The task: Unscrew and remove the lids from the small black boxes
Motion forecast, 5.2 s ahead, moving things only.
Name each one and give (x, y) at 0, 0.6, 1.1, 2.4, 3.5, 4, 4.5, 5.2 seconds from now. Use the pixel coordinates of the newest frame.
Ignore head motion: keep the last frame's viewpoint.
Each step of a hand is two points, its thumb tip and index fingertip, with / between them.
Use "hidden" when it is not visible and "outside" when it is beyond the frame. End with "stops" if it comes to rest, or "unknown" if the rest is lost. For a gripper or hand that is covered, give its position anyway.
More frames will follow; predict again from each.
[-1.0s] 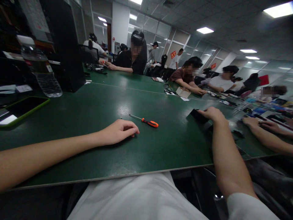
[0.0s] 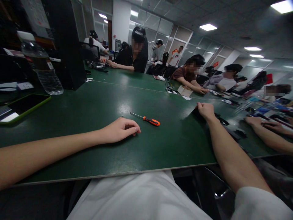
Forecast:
orange and black screwdriver: (148, 120) (148, 120) (148, 120) (163, 98) (156, 103) (158, 105) (157, 105) (156, 105)
small black box: (233, 134) (233, 134) hidden (140, 130) stops
black box lid: hidden (222, 131) hidden (139, 127) stops
left hand: (140, 130)/(139, 135) (140, 127)/(139, 135) (141, 126)/(139, 133) (142, 133)/(143, 126) (143, 133)/(143, 126) (142, 133)/(143, 126) (143, 133)/(143, 126) (140, 134)/(142, 122)
right hand: (193, 107)/(194, 106) (215, 113)/(219, 118) unknown

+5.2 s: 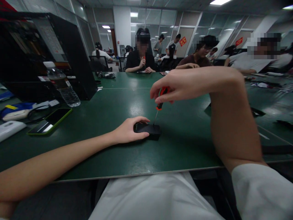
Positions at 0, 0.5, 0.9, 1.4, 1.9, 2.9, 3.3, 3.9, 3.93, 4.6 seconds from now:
orange and black screwdriver: (160, 105) (157, 104) (157, 105) (152, 108) (152, 109) (149, 110) (153, 111) (138, 110) (137, 109) (150, 100)
small black box: (148, 131) (148, 132) (149, 131) (149, 130) (149, 130) (149, 130) (149, 130) (149, 130) (149, 131) (145, 125)
black box lid: (148, 128) (148, 129) (149, 127) (149, 127) (149, 127) (149, 127) (149, 127) (149, 127) (150, 127) (145, 123)
left hand: (149, 135)/(150, 123) (147, 137)/(149, 127) (148, 136)/(149, 125) (148, 136)/(149, 125) (148, 136)/(149, 126) (148, 136)/(150, 125) (148, 135)/(150, 125) (151, 134)/(151, 124) (151, 134)/(151, 124) (147, 128)/(147, 121)
right hand: (158, 104)/(152, 104) (159, 105)/(150, 105) (157, 103)/(151, 106) (154, 105)/(150, 109) (154, 107)/(149, 110) (149, 109)/(140, 112) (149, 113)/(138, 110) (123, 101)/(115, 102) (125, 100)/(114, 101) (146, 94)/(142, 81)

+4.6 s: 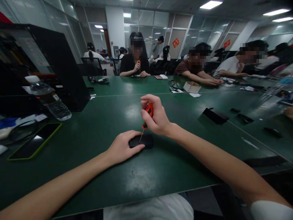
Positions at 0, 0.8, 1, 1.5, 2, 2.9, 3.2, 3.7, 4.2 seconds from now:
orange and black screwdriver: (146, 122) (147, 115) (148, 115) (168, 115) (160, 117) (151, 124) (152, 120) (149, 121) (148, 122)
small black box: (141, 142) (136, 128) stops
black box lid: (141, 140) (136, 125) stops
left hand: (144, 146)/(144, 137) (139, 128)/(137, 123) (141, 130)/(138, 123) (141, 130)/(138, 124) (141, 129)/(138, 124) (140, 128)/(140, 124) (141, 128)/(141, 124) (141, 131)/(140, 118) (141, 132)/(139, 118)
right hand: (141, 115)/(137, 102) (145, 111)/(147, 100) (148, 115)/(153, 97) (170, 101)/(170, 100) (164, 104)/(163, 106) (151, 114)/(153, 123) (152, 112)/(158, 120) (150, 115)/(155, 122) (147, 119)/(150, 124)

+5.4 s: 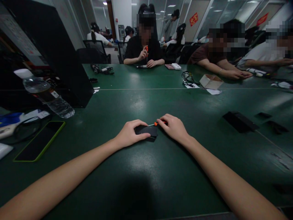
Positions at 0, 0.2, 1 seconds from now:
black box lid: (146, 131) (147, 130) (142, 123)
left hand: (150, 135)/(149, 128) (150, 134)/(148, 127) (145, 124)/(144, 121)

